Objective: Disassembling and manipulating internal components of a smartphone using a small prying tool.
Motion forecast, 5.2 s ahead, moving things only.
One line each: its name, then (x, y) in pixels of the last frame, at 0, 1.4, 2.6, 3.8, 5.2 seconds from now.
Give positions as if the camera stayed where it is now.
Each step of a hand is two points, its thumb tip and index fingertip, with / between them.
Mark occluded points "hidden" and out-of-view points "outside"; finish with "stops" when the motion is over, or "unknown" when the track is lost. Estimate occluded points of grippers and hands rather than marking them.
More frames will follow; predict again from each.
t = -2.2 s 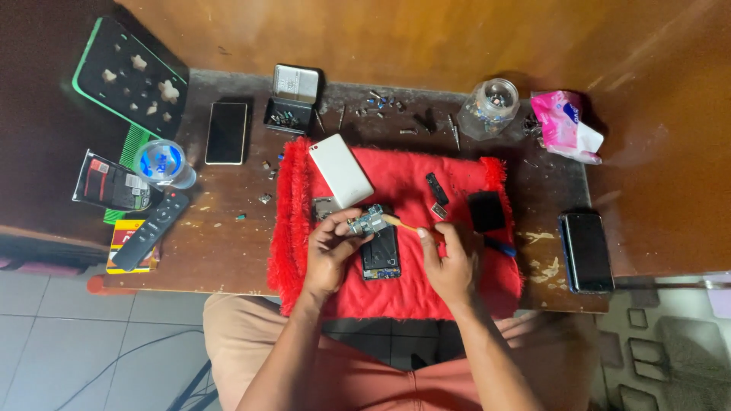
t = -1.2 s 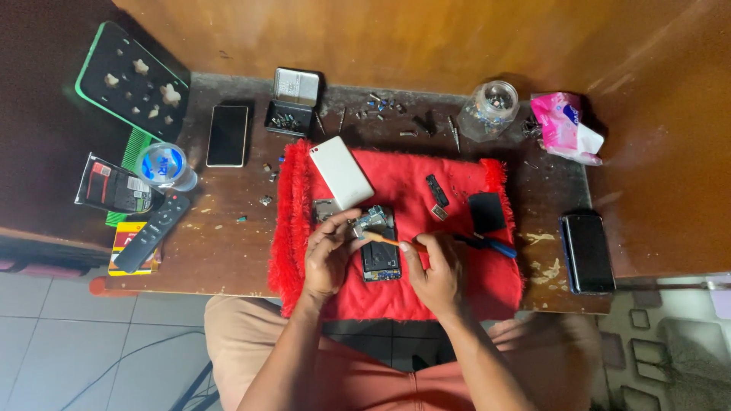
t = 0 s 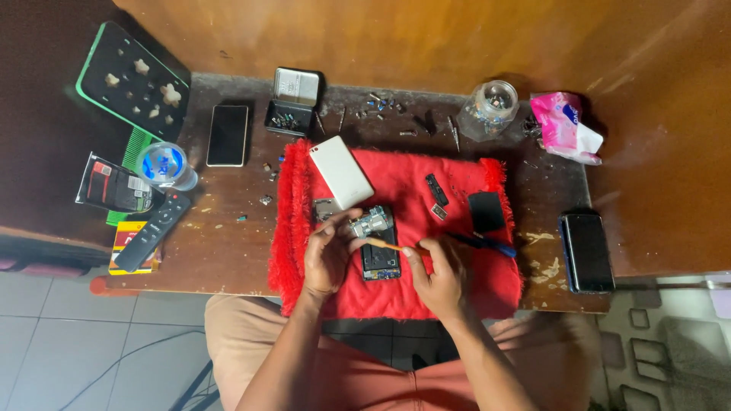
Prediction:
orange toothbrush: (394, 248) (402, 233) (396, 231) (389, 228) (418, 224)
left hand: (331, 231)/(356, 208) (369, 242)/(364, 213) stops
right hand: (401, 248)/(416, 245) (413, 235)/(425, 232) (404, 233)/(418, 231) (395, 232)/(410, 231) (425, 226)/(439, 226)

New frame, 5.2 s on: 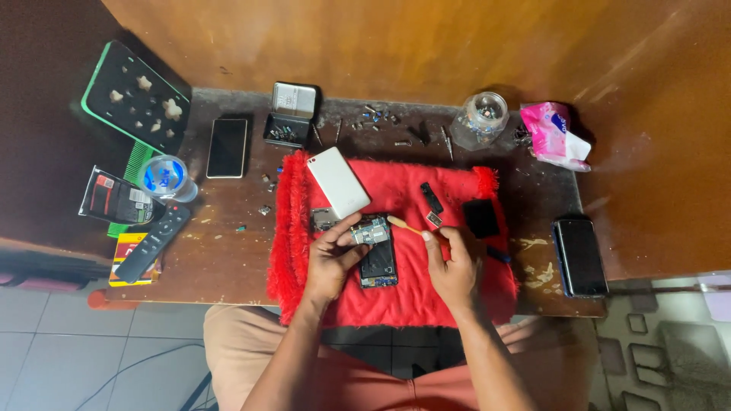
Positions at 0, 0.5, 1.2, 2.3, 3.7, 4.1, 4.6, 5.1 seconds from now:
small smartphone circuit board: (370, 232) (370, 231) (363, 225) (374, 247) (390, 243) (387, 238) (376, 235) (381, 236)
orange toothbrush: (413, 229) (413, 233) (402, 251) (432, 250) (400, 255) (399, 260) (405, 255) (411, 250)
left hand: (370, 250)/(358, 214) (371, 251)/(361, 216) (356, 243)/(350, 216) (367, 261)/(357, 235) (389, 264)/(379, 227) (375, 268)/(370, 228) (359, 246)/(357, 232) (363, 247)/(365, 232)
right hand: (420, 231)/(433, 231) (420, 234)/(434, 234) (411, 250)/(423, 247) (438, 255)/(455, 253) (408, 256)/(421, 259) (409, 260)/(424, 262) (412, 258)/(426, 260) (418, 253)/(432, 257)

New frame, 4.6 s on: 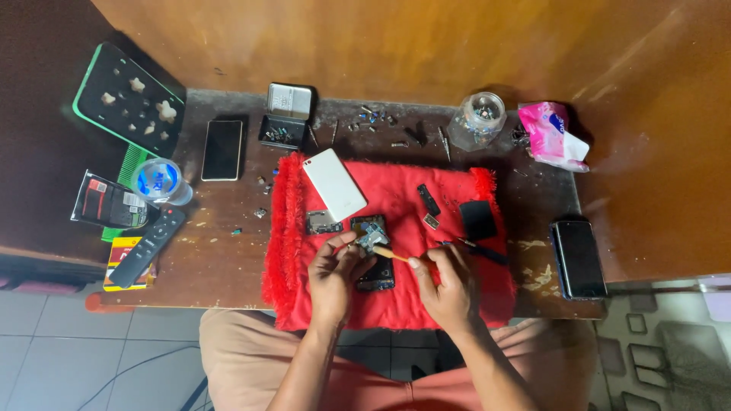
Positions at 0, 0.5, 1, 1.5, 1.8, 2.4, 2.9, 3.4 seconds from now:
small smartphone circuit board: (372, 239) (377, 240) (380, 247) (379, 249) (371, 253) (376, 251) (384, 246) (373, 254)
orange toothbrush: (401, 259) (406, 255) (406, 257) (424, 246) (423, 251) (420, 239) (429, 247) (415, 250)
left hand: (355, 250)/(353, 236) (359, 251)/(361, 236) (365, 256)/(367, 240) (361, 258)/(362, 243) (350, 263)/(355, 250) (366, 261)/(364, 243) (387, 254)/(391, 244) (363, 270)/(370, 229)
right hand: (407, 262)/(422, 264) (413, 257)/(428, 261) (417, 255)/(429, 259) (429, 250)/(440, 255) (434, 257)/(442, 257) (431, 248)/(417, 264) (405, 263)/(403, 259) (418, 266)/(419, 270)

